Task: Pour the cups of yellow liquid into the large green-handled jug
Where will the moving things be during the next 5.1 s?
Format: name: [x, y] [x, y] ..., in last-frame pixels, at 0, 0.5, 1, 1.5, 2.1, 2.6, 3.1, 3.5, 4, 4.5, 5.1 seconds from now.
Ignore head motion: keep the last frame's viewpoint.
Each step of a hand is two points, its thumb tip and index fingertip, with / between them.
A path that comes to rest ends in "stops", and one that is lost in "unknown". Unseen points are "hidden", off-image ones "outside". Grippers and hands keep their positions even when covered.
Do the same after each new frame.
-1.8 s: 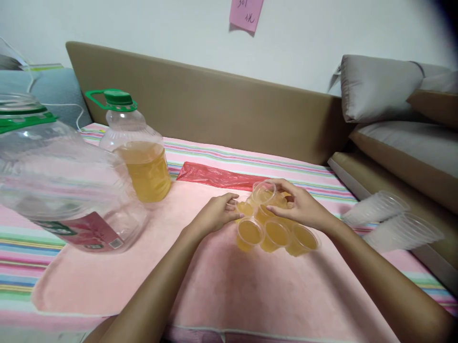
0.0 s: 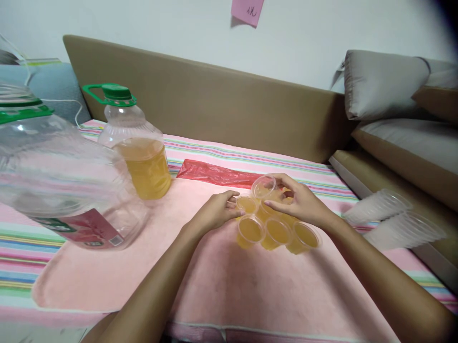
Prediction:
clear plastic cup: [269, 193] [290, 172] [290, 178] [290, 177] [283, 178] [280, 180] [278, 183] [279, 183] [279, 182] [286, 175] [299, 196]
left hand: [245, 213]/[243, 197] [245, 209]/[243, 198] [242, 191]/[242, 194] [241, 188]/[244, 192] [243, 188]/[247, 195] [244, 188]/[247, 196] [244, 188]/[247, 198] [243, 189]/[244, 203] [243, 188]/[243, 203] [244, 188]/[243, 203] [246, 191]/[246, 202]
right hand: [265, 201]/[263, 179] [283, 177]/[290, 159] [284, 181]/[289, 164] [287, 181]/[288, 162] [281, 185]/[279, 166] [276, 187]/[273, 169] [276, 189]/[272, 169] [276, 189]/[271, 168] [276, 188]/[272, 168] [281, 179]/[284, 160] [297, 205]/[293, 177]

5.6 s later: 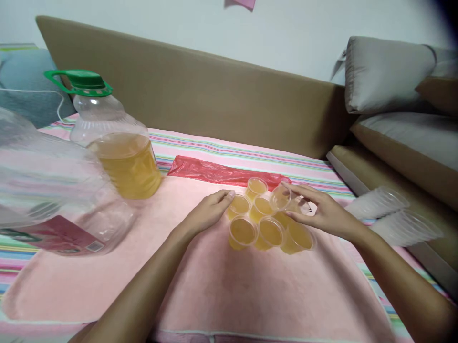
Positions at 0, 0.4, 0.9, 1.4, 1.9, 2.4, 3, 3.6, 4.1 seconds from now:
clear plastic cup: [289, 199] [286, 199] [287, 198] [287, 198] [317, 185] [323, 196] [311, 190] [308, 185] [307, 187]
left hand: [238, 191]/[238, 203] [238, 190]/[239, 202] [238, 191]/[239, 201] [238, 191]/[240, 200] [239, 191]/[240, 198] [238, 199]/[232, 192] [239, 202]/[234, 194] stops
right hand: [285, 211]/[279, 183] [282, 211]/[275, 186] [282, 210]/[276, 182] [281, 208]/[277, 182] [312, 194]/[320, 168] [319, 199]/[324, 180] [306, 194]/[305, 174] [305, 192]/[301, 170] [303, 192]/[309, 173]

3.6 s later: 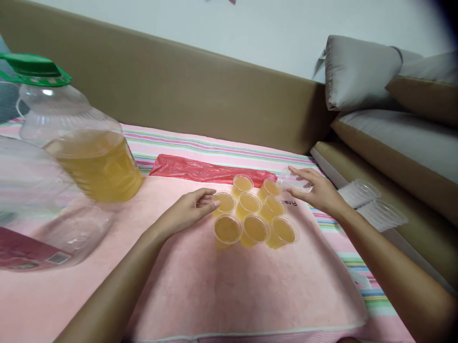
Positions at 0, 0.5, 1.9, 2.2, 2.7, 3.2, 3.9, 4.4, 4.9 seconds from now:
clear plastic cup: [291, 181] [290, 183] [299, 192] [299, 191] [310, 195] [304, 196] [249, 217] [241, 217] [231, 216]
left hand: [223, 202]/[219, 194] [223, 202]/[218, 194] [222, 197]/[220, 193] [218, 194]/[218, 192] [214, 188]/[210, 188] [199, 184]/[194, 181] [240, 238]/[237, 202] [243, 238]/[236, 206] [240, 231]/[233, 187]
right hand: [288, 188]/[285, 167] [286, 188]/[292, 169] [294, 202]/[287, 181] [296, 201]/[293, 180] [301, 199]/[309, 188] [298, 196]/[303, 182] [244, 231]/[250, 202] [238, 232]/[251, 190] [263, 213]/[259, 186]

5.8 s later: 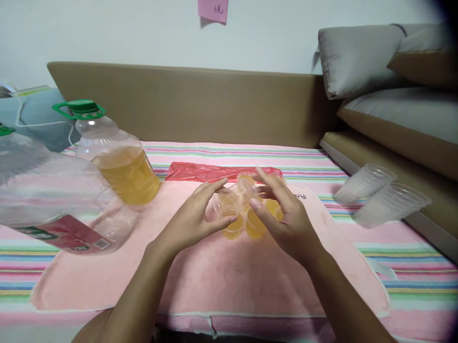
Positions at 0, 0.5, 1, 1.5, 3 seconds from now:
clear plastic cup: [229, 204] [227, 204] [227, 205] [244, 198] [313, 163]
left hand: [237, 218]/[230, 179] [235, 217]/[231, 181] [236, 221]/[230, 182] [226, 201]/[222, 171] [206, 192]/[192, 153]
right hand: [249, 201]/[245, 177] [242, 207]/[256, 167] [243, 204]/[243, 182] [251, 198]/[256, 167] [307, 179]/[325, 152]

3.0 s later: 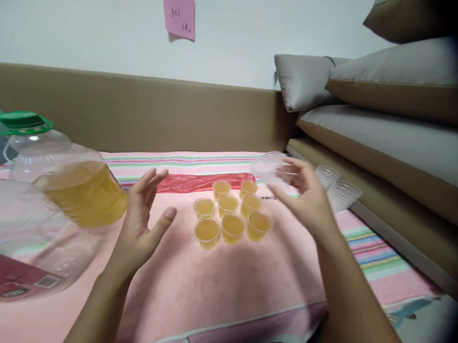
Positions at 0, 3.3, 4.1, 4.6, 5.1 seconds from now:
large clear uncapped jug with green handle: [34, 238] outside [80, 240] [85, 235] [89, 236]
clear plastic cup: [258, 227] [261, 229] [261, 229] [262, 230] [286, 220]
left hand: [175, 207]/[158, 170] [61, 254]/outside [108, 255]/[41, 196] [103, 256]/[46, 198] [105, 247]/[60, 194]
right hand: [269, 186]/[282, 161] [258, 237]/[263, 216] [256, 235]/[260, 215] [258, 236]/[262, 216] [283, 225]/[284, 202]

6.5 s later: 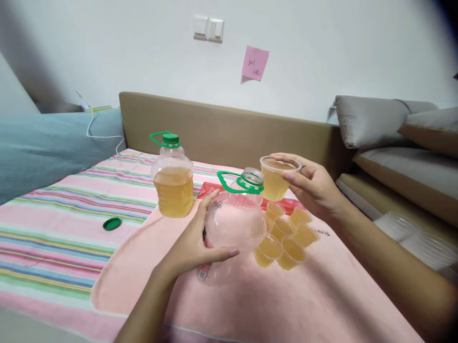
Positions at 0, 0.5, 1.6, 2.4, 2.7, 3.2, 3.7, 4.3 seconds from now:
clear plastic cup: [277, 178] [276, 178] [277, 172] [277, 169] [277, 167] [278, 165] stops
right hand: [276, 173]/[272, 159] [274, 176]/[271, 158] [272, 180]/[268, 153] [273, 183]/[265, 150] [275, 185]/[264, 150] [276, 187]/[262, 149] [274, 185]/[260, 150] [274, 189]/[257, 153]

